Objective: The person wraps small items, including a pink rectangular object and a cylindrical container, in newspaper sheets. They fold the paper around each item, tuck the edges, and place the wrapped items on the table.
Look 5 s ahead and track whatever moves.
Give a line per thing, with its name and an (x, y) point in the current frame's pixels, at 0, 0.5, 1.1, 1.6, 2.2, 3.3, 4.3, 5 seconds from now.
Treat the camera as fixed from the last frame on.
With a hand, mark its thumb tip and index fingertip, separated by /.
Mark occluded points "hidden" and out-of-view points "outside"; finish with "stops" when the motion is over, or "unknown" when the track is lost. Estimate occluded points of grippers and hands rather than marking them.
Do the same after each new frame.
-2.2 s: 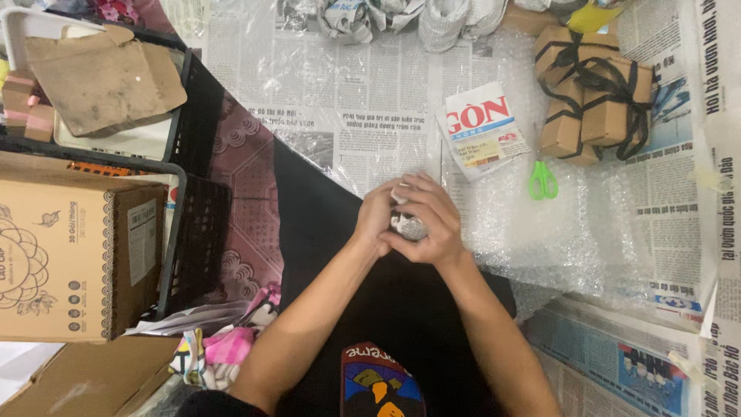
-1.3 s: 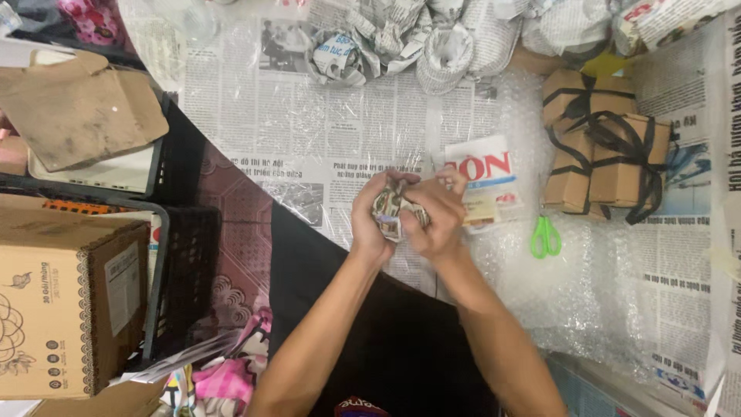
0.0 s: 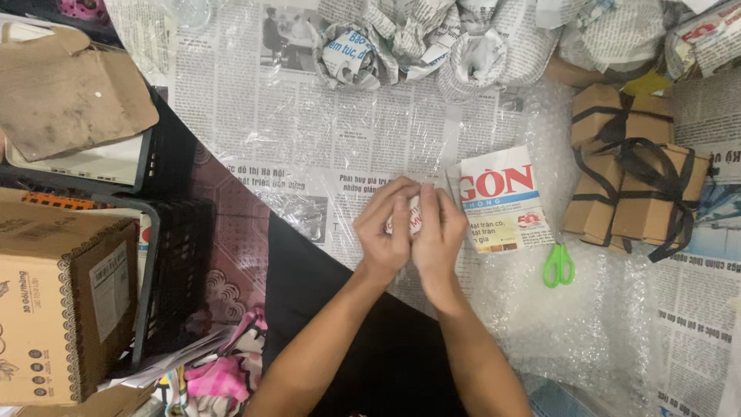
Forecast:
newspaper-wrapped bundle with red lettering: (410, 217) (409, 212) (408, 212) (407, 205) (410, 213) outside outside outside
newspaper sheet with red GÒN masthead: (502, 200) (502, 200) (502, 200) (502, 200) (502, 200) (502, 200) (538, 153) (519, 180)
left hand: (401, 196)/(413, 185) (404, 193)/(414, 179) (392, 191)/(409, 182) (363, 183)/(397, 154) (389, 191)/(413, 180) (422, 179)/(429, 165) (428, 180)/(427, 155) unknown
right hand: (430, 189)/(418, 201) (432, 189)/(419, 196) (430, 192)/(415, 205) (445, 194)/(424, 193) (443, 207)/(427, 200) (475, 7)/outside (521, 189)/(551, 154) (513, 205)/(521, 198)

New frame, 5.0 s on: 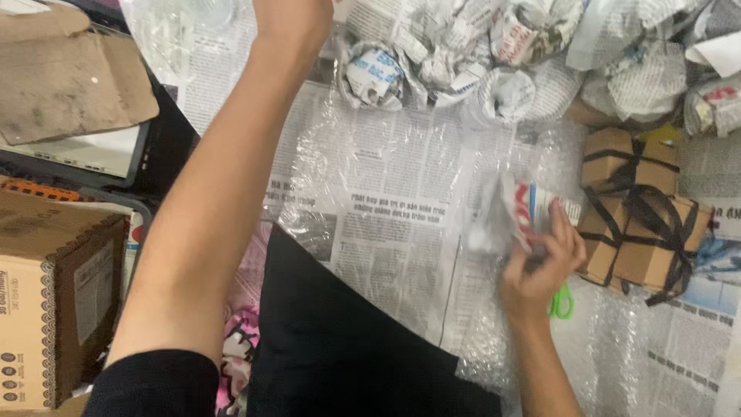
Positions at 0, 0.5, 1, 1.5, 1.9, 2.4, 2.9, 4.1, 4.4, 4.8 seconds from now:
newspaper sheet with red GÒN masthead: (527, 214) (508, 227) (521, 233) (521, 230) (524, 240) (476, 269) (471, 276) (467, 252) (440, 259) (463, 244)
blue and white ceramic cup: hidden hidden (438, 216) (443, 232) (444, 239) (389, 248) (404, 286) (378, 253) (371, 237) (367, 236)
right hand: (523, 242)/(533, 237) (514, 244)/(520, 226) (531, 236)/(530, 224) (518, 246)/(524, 237) (513, 248)/(514, 242) (486, 257)/(500, 232) (486, 256)/(492, 237) (521, 267)/(543, 221) (463, 284)/(486, 261) (506, 275)/(528, 269)

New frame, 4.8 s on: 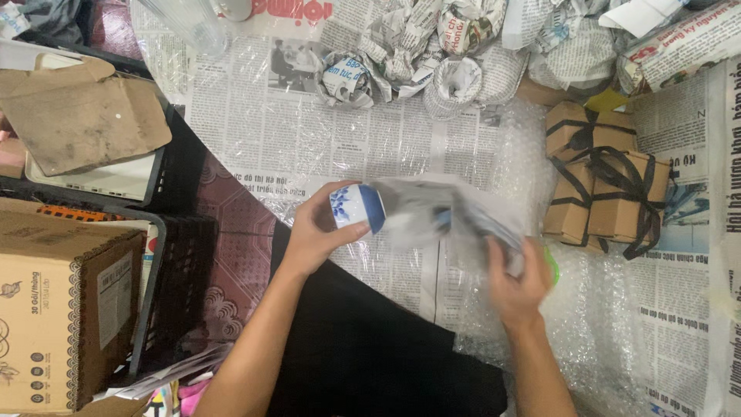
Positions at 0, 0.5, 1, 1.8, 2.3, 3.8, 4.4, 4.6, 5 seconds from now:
newspaper sheet with red GÒN masthead: (446, 214) (472, 227) (452, 238) (473, 209) (473, 229) (435, 235) (461, 230) (465, 238) (441, 246)
blue and white ceramic cup: (357, 208) (361, 245) (424, 303) (408, 277) (423, 282) (424, 281) (430, 281) (429, 287) (415, 296)
left hand: (365, 228)/(359, 187) (375, 274)/(365, 213) (443, 333)/(425, 272) (427, 300)/(406, 251) (432, 310)/(418, 259) (420, 354)/(428, 342) (397, 314)/(402, 289) (414, 321)/(411, 306) (419, 325)/(412, 310)
right hand: (491, 242)/(508, 231) (491, 261)/(517, 261) (490, 265)/(490, 246) (518, 238)/(481, 260) (431, 315)/(459, 264) (404, 294)/(430, 257) (411, 293)/(439, 257) (412, 289)/(434, 262) (458, 324)/(492, 293)

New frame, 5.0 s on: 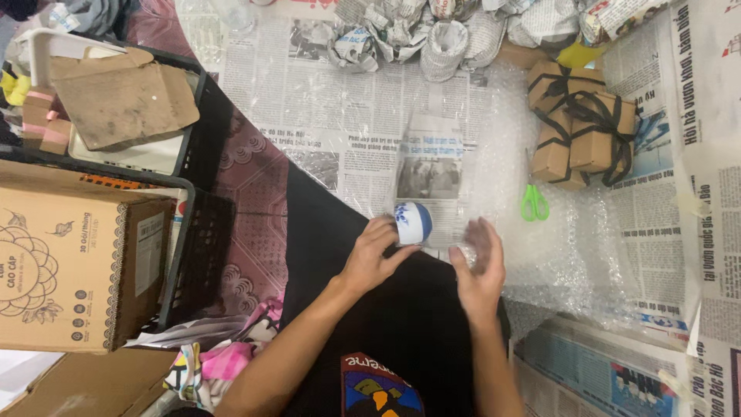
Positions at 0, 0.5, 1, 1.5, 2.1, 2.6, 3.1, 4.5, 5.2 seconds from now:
newspaper sheet with red GÒN masthead: (431, 174) (436, 185) (439, 192) (430, 211) (433, 214) (423, 219) (415, 232) (425, 248) (419, 258)
blue and white ceramic cup: (411, 224) (408, 227) (421, 239) (425, 244) (438, 248) (427, 250) (424, 252) hidden hidden
left hand: (415, 249)/(409, 236) (414, 250)/(409, 235) (425, 265)/(421, 247) (424, 271)/(422, 254) (399, 245)/(399, 229) (400, 252)/(409, 226) (400, 255)/(412, 234) (405, 265)/(417, 240) (403, 253)/(416, 240)
right hand: (450, 250)/(478, 222) (439, 251)/(424, 248) (452, 241)/(425, 231) (421, 253)/(435, 224) (423, 254)/(439, 225) (411, 262)/(422, 231) (403, 253)/(417, 228) (418, 257)/(419, 233) (415, 258)/(422, 231)

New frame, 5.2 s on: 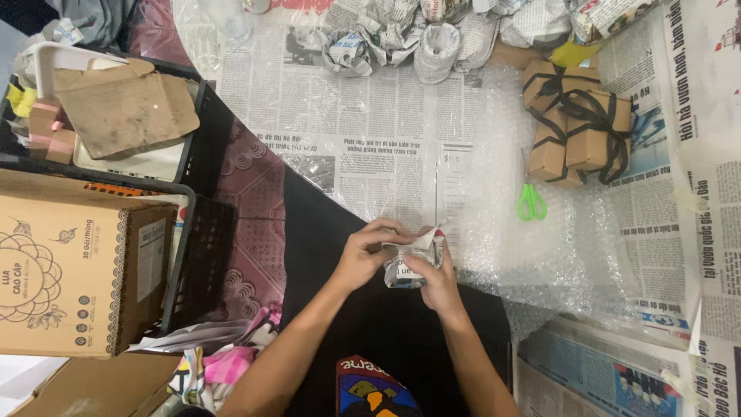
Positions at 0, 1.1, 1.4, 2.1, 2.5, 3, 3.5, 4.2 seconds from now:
newspaper sheet with red GÒN masthead: (413, 257) (401, 284) (404, 285) (406, 259) (415, 249) (404, 244) (404, 241) (395, 252)
left hand: (398, 253)/(409, 239) (398, 276)/(421, 251) (402, 270)/(427, 254) (402, 261)/(415, 225) (432, 275)/(418, 218) (417, 269)/(405, 214) (418, 263)/(409, 209) (411, 285)/(408, 223)
right hand: (410, 258)/(416, 230) (415, 251)/(395, 252) (422, 247)/(400, 248) (437, 243)/(402, 242) (443, 235)/(417, 226) (431, 244)/(419, 223) (427, 236)/(423, 220) (406, 246)/(402, 222)

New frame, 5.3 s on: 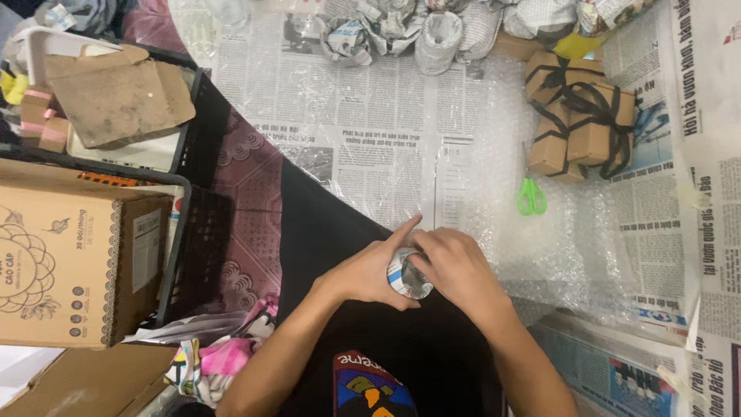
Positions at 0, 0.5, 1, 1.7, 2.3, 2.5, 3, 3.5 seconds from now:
newspaper sheet with red GÒN masthead: (409, 273) (406, 255) (410, 267) (401, 223) (405, 180) (408, 162) (376, 96) (353, 45)
left hand: (413, 305)/(420, 211) (417, 286)/(425, 226) (401, 235)/(432, 243) (384, 192)/(405, 190) (389, 154)/(412, 152) (391, 135)/(413, 132) (358, 70)/(389, 65) (329, 20)/(363, 6)
right hand: (413, 258)/(418, 242) (437, 251)/(439, 247) (406, 256)/(419, 269) (413, 217)/(411, 220) (406, 166)/(405, 177) (409, 155)/(407, 156) (378, 117)/(398, 77) (348, 63)/(356, 36)

